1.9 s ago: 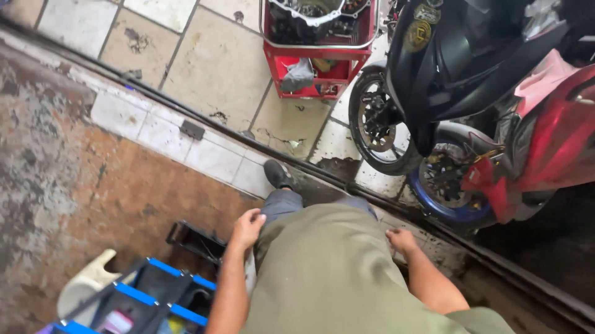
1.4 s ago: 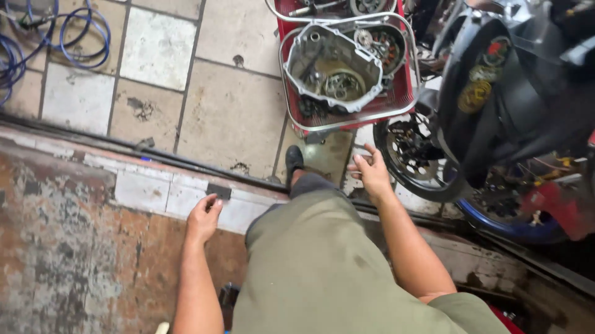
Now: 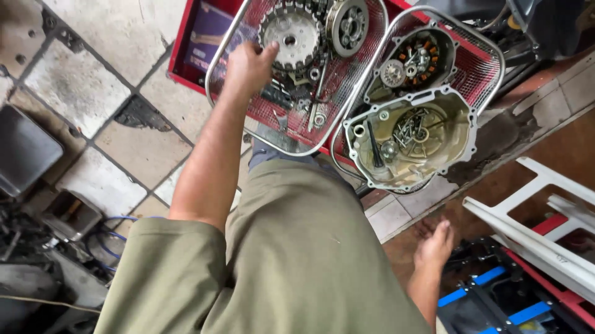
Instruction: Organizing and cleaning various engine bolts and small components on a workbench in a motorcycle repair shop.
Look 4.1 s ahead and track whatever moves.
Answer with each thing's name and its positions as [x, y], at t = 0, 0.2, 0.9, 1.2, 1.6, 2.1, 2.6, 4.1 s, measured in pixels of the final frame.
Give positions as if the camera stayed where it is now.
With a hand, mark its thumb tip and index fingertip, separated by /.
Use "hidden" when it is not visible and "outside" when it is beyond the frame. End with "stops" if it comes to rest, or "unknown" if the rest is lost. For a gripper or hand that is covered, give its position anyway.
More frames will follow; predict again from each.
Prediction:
wire mesh basket of clutch parts and gears: [297, 65] [308, 67] [295, 82] [261, 105] [237, 140] [227, 148] [223, 146] [255, 46]
long steel bolt: hidden hidden hidden hidden [322, 51] [322, 51] [322, 51] [420, 219]
left hand: [275, 44]/[257, 50] [264, 39]/[247, 33] [230, 55]/[230, 66] [199, 82]/[206, 84] [182, 151]/[186, 146] [177, 169]/[181, 163] [170, 160]/[176, 154] [220, 61]/[218, 60]
right hand: [445, 221]/[441, 215] [392, 226]/[389, 223] [299, 157]/[297, 158] [283, 180]/[280, 175] [279, 208]/[279, 201] [278, 210]/[283, 215] [302, 89]/[310, 89] [426, 227]/[430, 221]

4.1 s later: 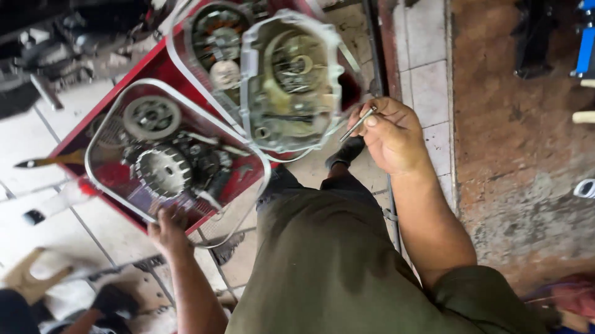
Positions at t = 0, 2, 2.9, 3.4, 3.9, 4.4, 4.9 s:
long steel bolt: [358, 123] hidden hidden hidden outside outside outside

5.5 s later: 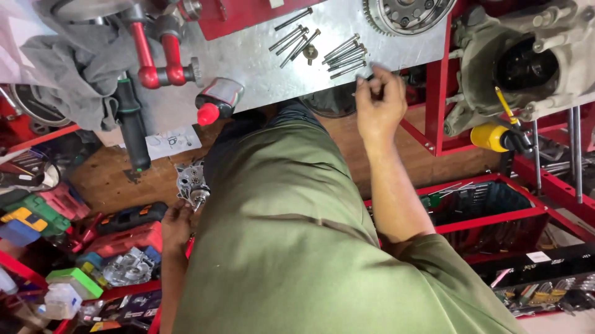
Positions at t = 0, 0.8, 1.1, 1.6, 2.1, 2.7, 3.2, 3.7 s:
long steel bolt: [365, 80] [372, 73] [372, 73] [310, 120] [144, 149] hidden hidden hidden
grey cleaning rag: [79, 70] [79, 70] [79, 70] [64, 66] [96, 213] [64, 176] [60, 184] [100, 174]
left hand: [189, 202]/[185, 200] [205, 199]/[203, 196] [199, 192]/[197, 190] [84, 114]/[59, 85] outside/[44, 185] [75, 200]/[75, 202] [67, 163]/[58, 134] [128, 153]/[131, 140]
right hand: [360, 79]/[372, 69] [364, 71]/[377, 68] [364, 77]/[379, 66] [303, 116]/[302, 104] [135, 149]/[130, 137] [110, 189]/[100, 188] [79, 210]/[75, 192] [108, 207]/[114, 194]

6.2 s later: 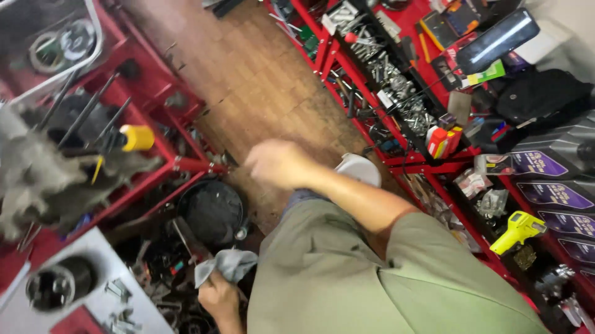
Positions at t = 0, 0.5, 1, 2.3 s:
grey cleaning rag: [226, 266] hidden hidden [191, 291]
black smartphone: [497, 42] [507, 17] [509, 21] hidden
right hand: [263, 172]/[261, 171] [474, 33]/[522, 58] [479, 44]/[529, 55] [226, 206]/[212, 192]

